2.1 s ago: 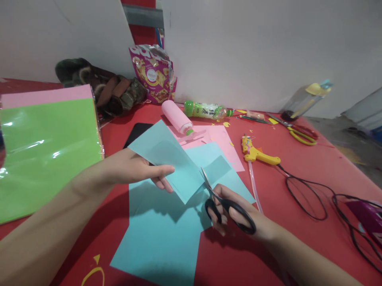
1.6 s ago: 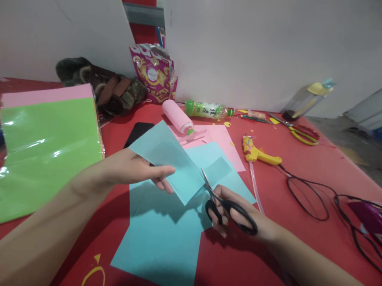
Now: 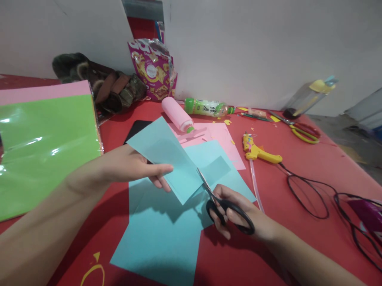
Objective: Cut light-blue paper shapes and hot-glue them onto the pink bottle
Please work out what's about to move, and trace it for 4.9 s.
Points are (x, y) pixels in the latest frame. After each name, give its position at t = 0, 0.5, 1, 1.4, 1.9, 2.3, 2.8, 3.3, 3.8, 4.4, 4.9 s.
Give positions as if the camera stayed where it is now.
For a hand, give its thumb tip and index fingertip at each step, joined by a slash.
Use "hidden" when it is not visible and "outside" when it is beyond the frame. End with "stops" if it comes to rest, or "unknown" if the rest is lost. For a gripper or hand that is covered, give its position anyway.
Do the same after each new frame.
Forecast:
folded light-blue paper: (168, 157) (167, 157) (167, 157) (166, 158) (166, 160) (166, 160) (169, 165) (177, 174) stops
left hand: (175, 171)/(165, 186) (175, 170)/(167, 186) (173, 170)/(165, 186) (168, 173)/(164, 185) (171, 172)/(164, 187) (172, 174)/(163, 186) (173, 181)/(176, 177) (181, 182)/(188, 164) (184, 185)/(193, 165) stops
right hand: (229, 212)/(221, 206) (227, 214)/(222, 206) (225, 214)/(222, 208) (224, 216)/(221, 207) (222, 219)/(223, 208) (222, 219)/(223, 208) (228, 217)/(220, 216) (230, 219)/(220, 216) (230, 219)/(219, 216) (230, 217)/(221, 216) (228, 216)/(222, 212)

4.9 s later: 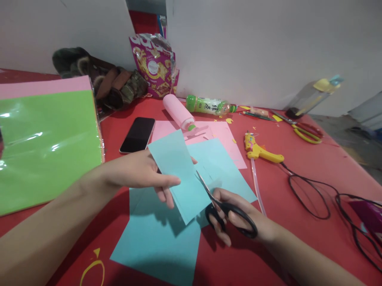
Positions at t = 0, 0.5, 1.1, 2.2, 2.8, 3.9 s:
folded light-blue paper: (181, 173) (181, 172) (180, 171) (180, 171) (185, 184) (190, 189)
left hand: (185, 181)/(194, 162) (184, 181)/(193, 160) (185, 180)/(196, 165) (184, 179)/(194, 161) (188, 190)/(198, 165) (192, 194)/(201, 170)

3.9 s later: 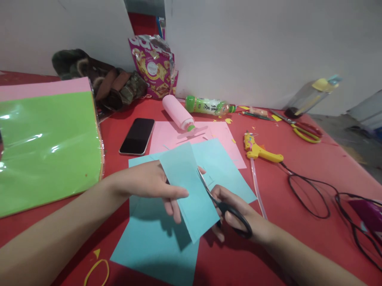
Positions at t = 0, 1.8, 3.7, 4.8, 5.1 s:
folded light-blue paper: (190, 189) (195, 196) hidden (211, 200) (202, 184)
black-handled scissors: (221, 206) (221, 205) (229, 187) (236, 183) (243, 183)
left hand: (192, 194)/(200, 170) (191, 202)/(191, 212) unknown
right hand: (226, 214)/(219, 207) (229, 214)/(220, 208) (222, 193)/(229, 185) (218, 190)/(240, 182) (233, 191)/(243, 182)

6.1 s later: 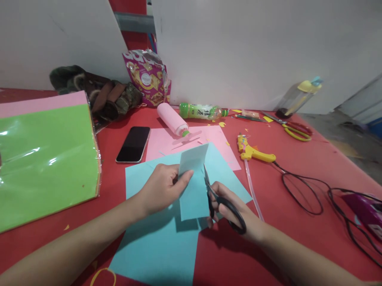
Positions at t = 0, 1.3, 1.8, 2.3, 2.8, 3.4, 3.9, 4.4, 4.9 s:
folded light-blue paper: (194, 183) (200, 191) (200, 192) (199, 191) (198, 192) (198, 193) (198, 194) (199, 196) (202, 202)
left hand: (192, 171)/(174, 185) (197, 179)/(185, 199) (198, 179)/(193, 197) (197, 178)/(193, 197) (196, 178)/(188, 196) (197, 178)/(192, 196) (197, 179)/(194, 197) (200, 181)/(199, 199) (206, 186)/(211, 210)

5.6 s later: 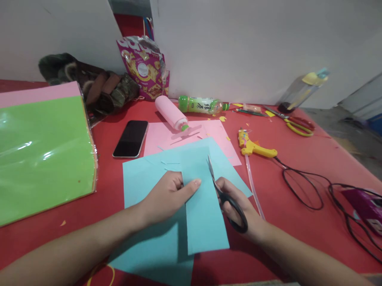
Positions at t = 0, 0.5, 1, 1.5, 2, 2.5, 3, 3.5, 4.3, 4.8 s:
folded light-blue paper: (202, 198) (198, 198) (194, 198) (188, 202) (189, 207) (188, 207) (180, 210) (170, 216) (168, 221) (162, 223)
black-handled scissors: (222, 196) (221, 196) (220, 196) (219, 199) (220, 200) (219, 200) (216, 202) (215, 206) (214, 208) (213, 210)
left hand: (207, 183)/(213, 205) (203, 182)/(198, 202) (199, 181)/(189, 200) (194, 183)/(183, 200) (196, 188)/(174, 200) (195, 187)/(173, 198) (189, 190)/(164, 196) (184, 194)/(157, 198) (182, 199)/(155, 196) (179, 201)/(151, 197)
right hand: (225, 203)/(223, 200) (224, 204)/(223, 199) (223, 206)/(223, 200) (226, 211)/(222, 202) (228, 211)/(221, 202) (226, 210)/(221, 203) (223, 215)/(220, 205) (220, 221)/(218, 206) (224, 223)/(216, 209) (223, 228)/(216, 211)

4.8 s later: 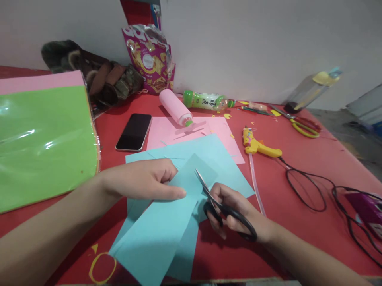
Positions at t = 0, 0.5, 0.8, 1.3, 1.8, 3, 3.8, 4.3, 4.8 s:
folded light-blue paper: (167, 216) (160, 219) (157, 219) (157, 220) (156, 219) (159, 222) (160, 226) stops
left hand: (184, 196)/(156, 190) (181, 199)/(154, 195) (181, 200)/(154, 198) (181, 201)/(151, 194) (181, 199)/(151, 193) (183, 207)/(156, 202) (187, 210)/(156, 202) (185, 210)/(157, 203) (184, 208)/(156, 200)
right hand: (229, 225)/(220, 207) (228, 229)/(219, 209) (227, 229)/(220, 210) (226, 229)/(222, 211) (226, 231)/(223, 213) (223, 228)/(218, 216) (221, 224)/(217, 214) stops

